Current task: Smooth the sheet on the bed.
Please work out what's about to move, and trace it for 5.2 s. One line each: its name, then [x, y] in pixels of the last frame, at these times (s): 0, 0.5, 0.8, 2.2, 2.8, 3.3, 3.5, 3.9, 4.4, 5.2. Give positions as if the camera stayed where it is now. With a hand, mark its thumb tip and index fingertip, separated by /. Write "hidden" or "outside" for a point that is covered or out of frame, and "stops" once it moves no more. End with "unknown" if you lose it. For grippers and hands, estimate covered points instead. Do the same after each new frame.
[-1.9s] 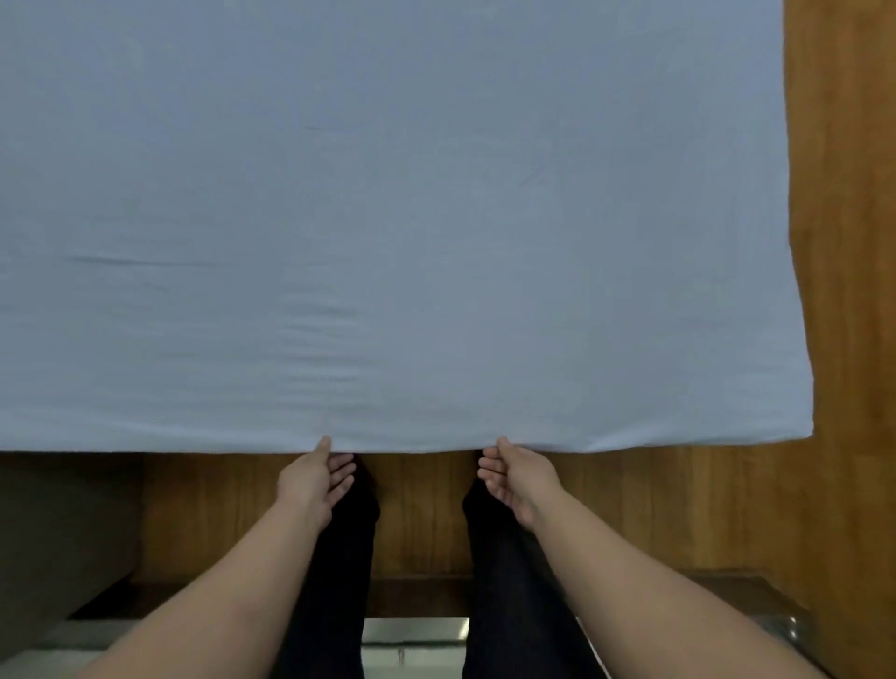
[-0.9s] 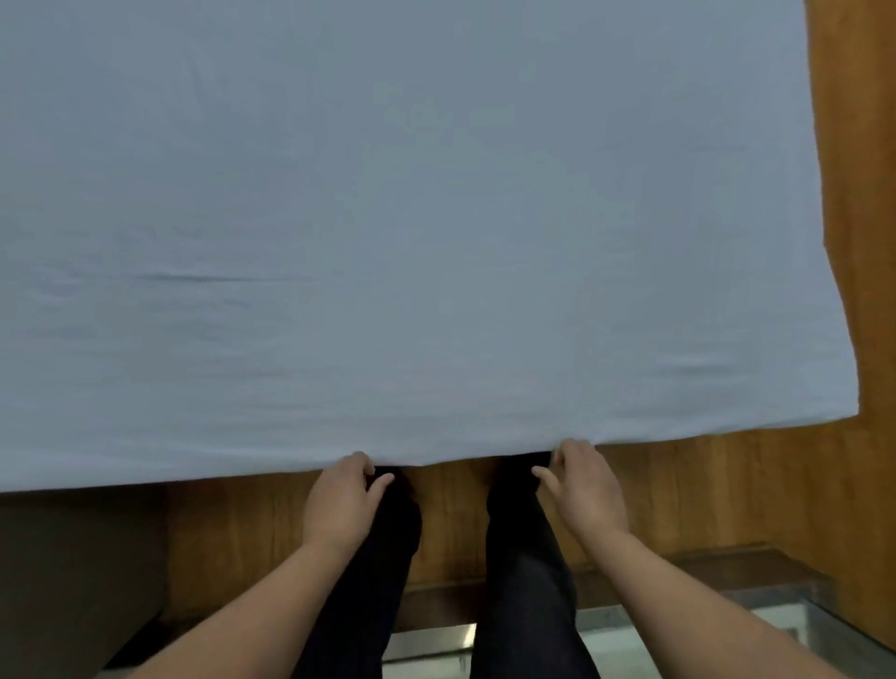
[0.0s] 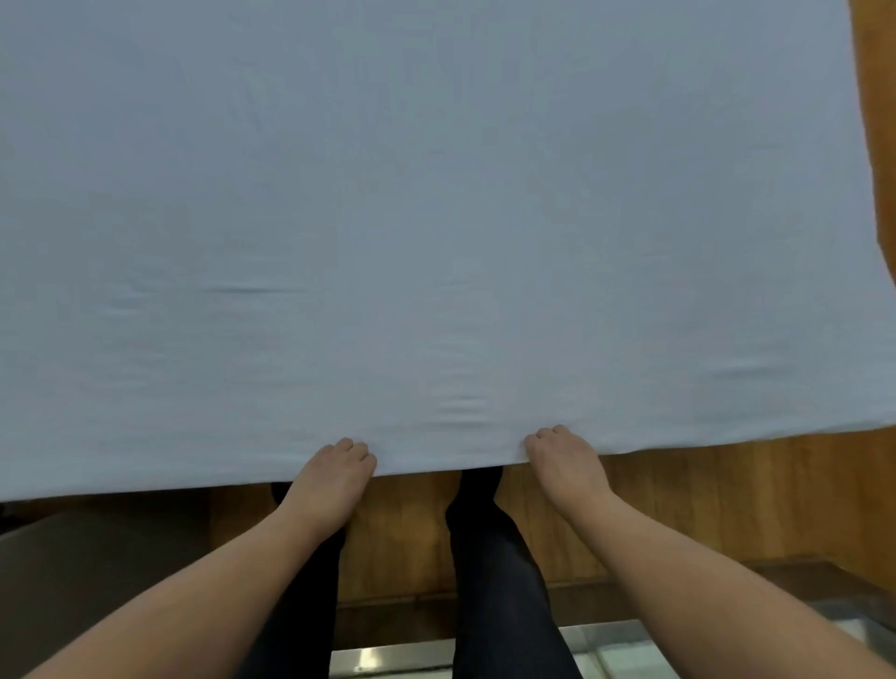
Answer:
white bed sheet: [441, 224] [346, 237] [296, 235] [125, 241] [33, 231] outside outside outside outside outside
left hand: [338, 494]/[355, 490] [212, 495]/[225, 474] [200, 503]/[213, 491] [84, 513]/[87, 508] outside outside outside outside outside outside
right hand: [559, 485]/[545, 473] [397, 496]/[391, 462] [411, 492]/[393, 481] [269, 509]/[242, 495] [139, 513]/[136, 479] [96, 519]/[62, 507] [70, 509]/[60, 507] outside outside outside

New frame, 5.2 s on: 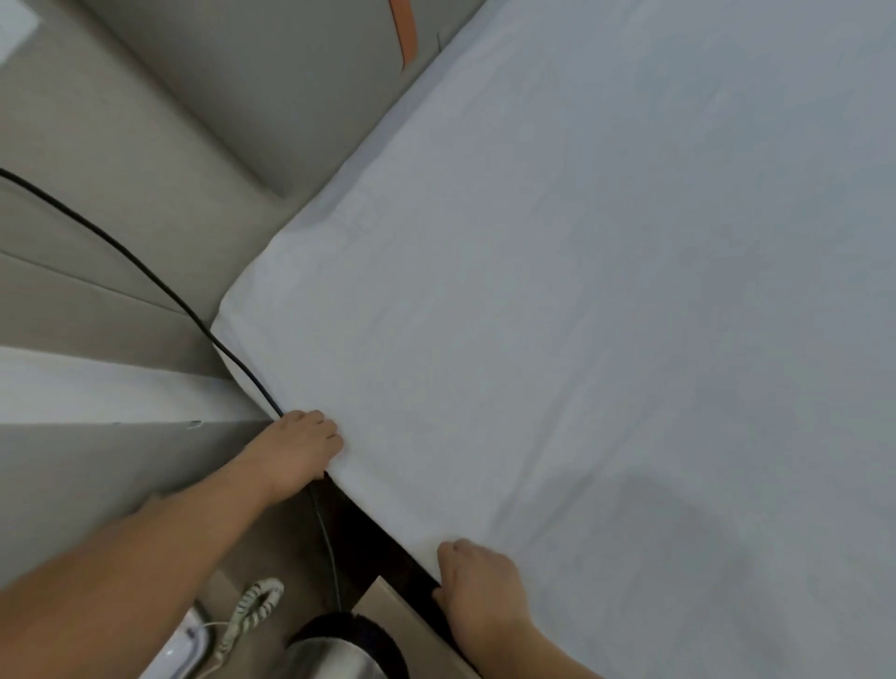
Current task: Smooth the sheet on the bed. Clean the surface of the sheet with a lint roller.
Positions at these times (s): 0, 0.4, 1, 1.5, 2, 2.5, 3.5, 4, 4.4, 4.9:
white bed sheet: [623, 294] [571, 292] [566, 297] [586, 306] outside stops
left hand: [302, 482]/[316, 463] [256, 373]/[247, 381] [237, 382]/[229, 387] [243, 383]/[227, 386] [402, 414]/[393, 428] outside unknown
right hand: [440, 578]/[446, 560] [397, 532]/[394, 516] [389, 519]/[389, 516] [396, 530]/[389, 524] [454, 506]/[463, 499] outside unknown

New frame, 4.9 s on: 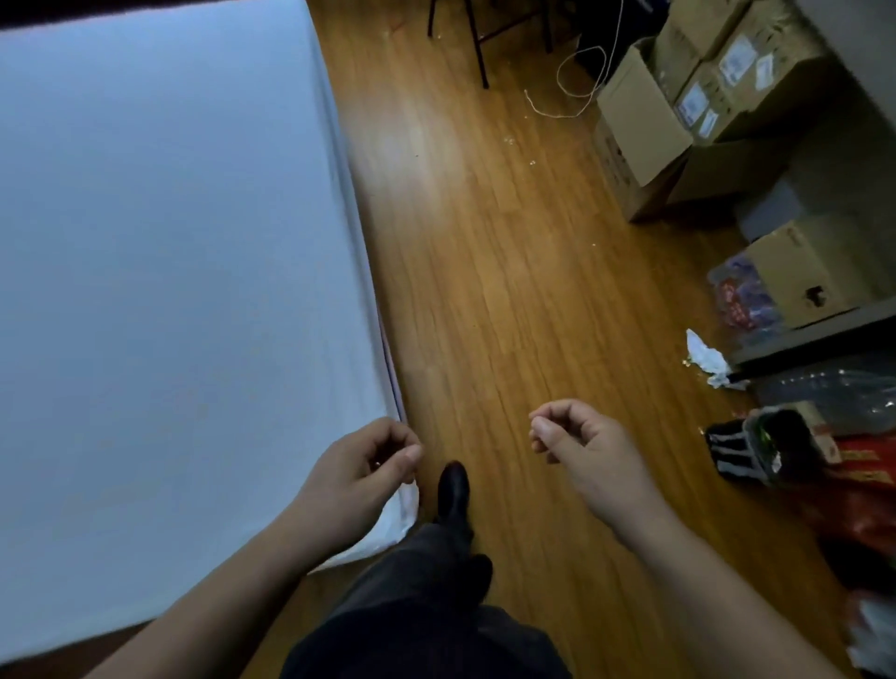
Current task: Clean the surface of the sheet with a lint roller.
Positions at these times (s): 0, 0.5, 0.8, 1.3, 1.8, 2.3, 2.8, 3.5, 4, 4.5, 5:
left hand: [415, 448]/[421, 458] [451, 157]/[459, 165] [465, 72]/[472, 81] outside outside outside outside outside outside outside outside
right hand: [538, 423]/[531, 423] [578, 162]/[570, 165] [572, 65]/[567, 68] outside outside outside outside outside outside outside outside

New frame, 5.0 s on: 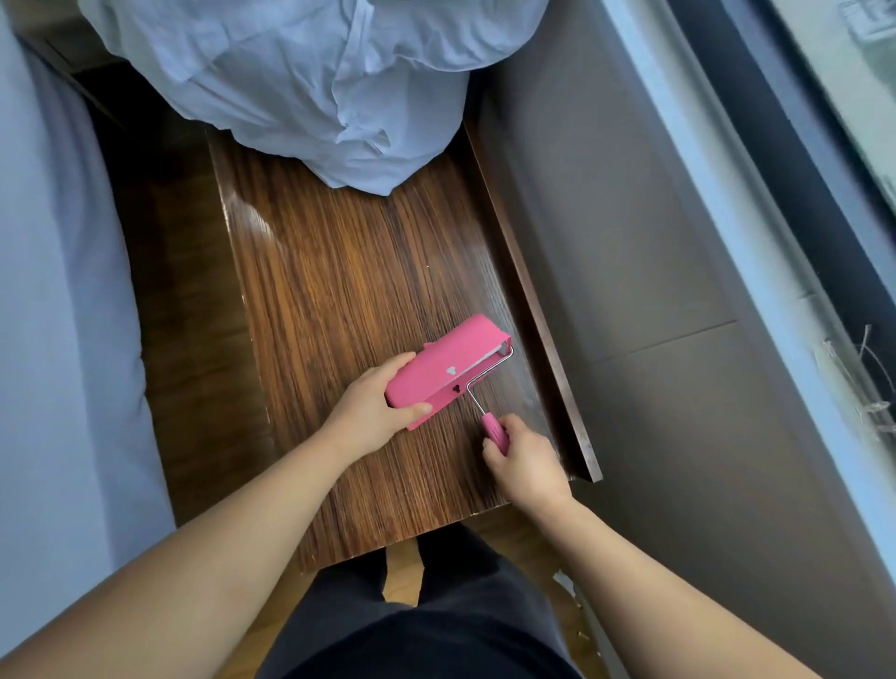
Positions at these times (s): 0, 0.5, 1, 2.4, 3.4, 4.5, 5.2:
lint roller with pink handle: [466, 375] [462, 343] [481, 327] [208, 372] outside outside [63, 608]
pink lint roller cover: [448, 367] [369, 392] [347, 371] [306, 396] hidden hidden hidden
left hand: [431, 406]/[409, 349] [350, 426]/[331, 369] [330, 392]/[303, 362] [63, 541]/[68, 509] outside outside outside
right hand: [486, 439]/[492, 434] [486, 414]/[490, 417] [507, 406]/[508, 415] [254, 464]/[263, 477] outside outside [74, 617]/[83, 613]

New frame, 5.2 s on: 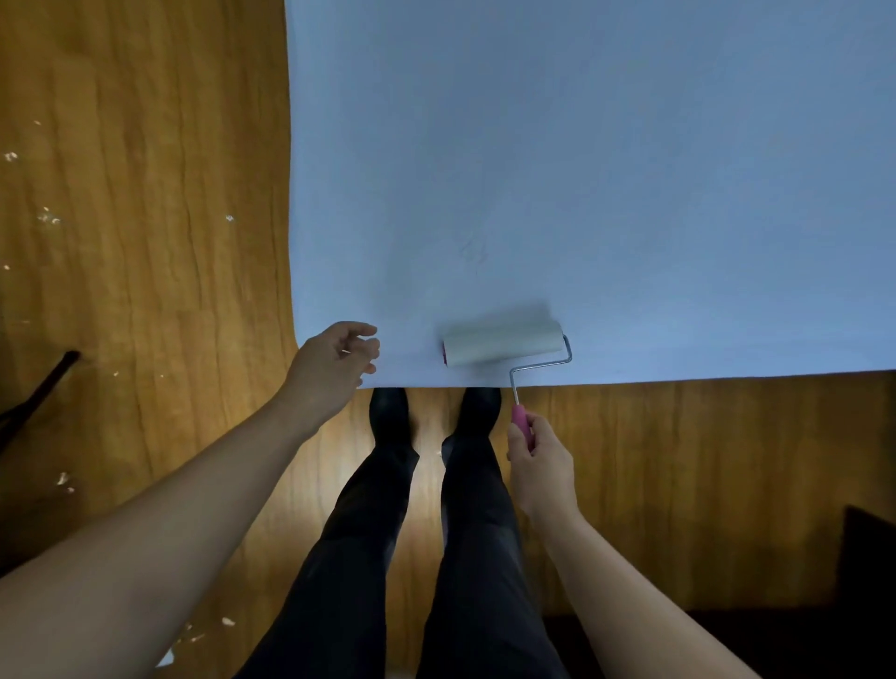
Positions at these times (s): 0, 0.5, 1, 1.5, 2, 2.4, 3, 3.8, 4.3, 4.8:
lint roller with pink handle: [505, 349] [490, 258] [479, 172] [494, 290] [494, 297] [485, 196] [482, 121] [459, 240] [398, 342] [386, 242]
left hand: [371, 340]/[377, 329] [373, 300]/[377, 290] [369, 299]/[374, 288] [382, 317]/[388, 305] [395, 319]/[400, 307] [394, 305]/[400, 296] [397, 264]/[405, 253] [356, 325]/[368, 314] [301, 335]/[317, 323] [287, 296]/[303, 285]
right hand: [513, 424]/[510, 422] [494, 324]/[486, 334] [486, 237]/[477, 248] [496, 356]/[489, 361] [491, 369]/[482, 396] [480, 264]/[477, 290] [478, 194]/[473, 221] [480, 356]/[464, 368] [397, 420]/[385, 438] [383, 317]/[370, 339]

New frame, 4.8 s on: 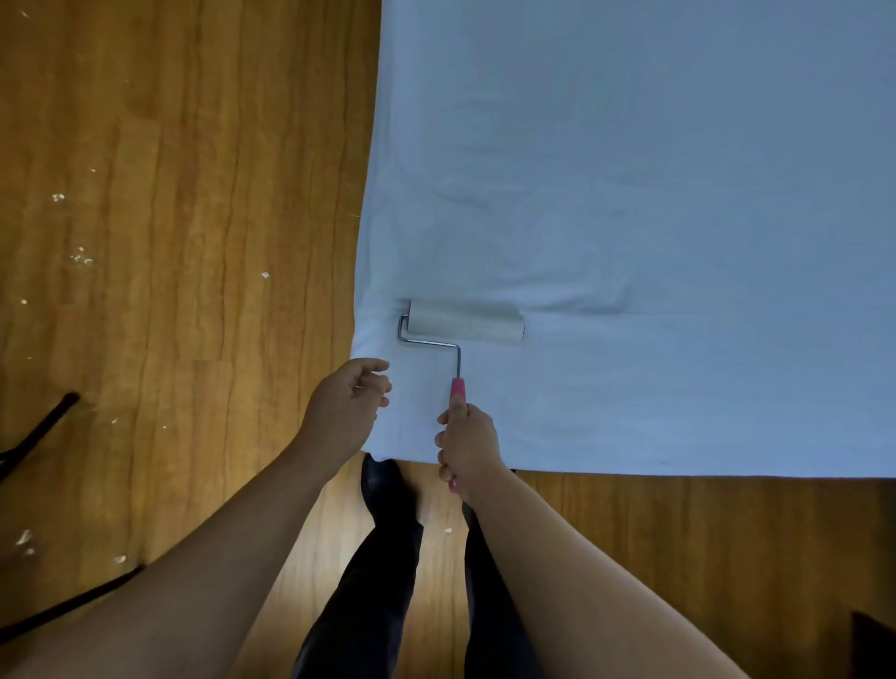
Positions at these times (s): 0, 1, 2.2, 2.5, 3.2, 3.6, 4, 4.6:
lint roller with pink handle: [465, 326] [474, 280] [574, 191] [578, 202] [642, 426] [645, 304] [656, 196] [652, 372]
left hand: [376, 373]/[390, 363] [372, 368]/[380, 356] [440, 428]/[435, 348] [478, 369]/[465, 299] [548, 367]/[538, 288] [546, 371]/[534, 287] [546, 372]/[533, 290] [554, 360]/[535, 285]
right hand: [453, 397]/[441, 418] [473, 334]/[457, 379] [562, 259]/[557, 269] [569, 257]/[559, 289] [656, 499]/[640, 527] [648, 361]/[626, 391] [657, 245]/[641, 286] [660, 448]/[657, 475]

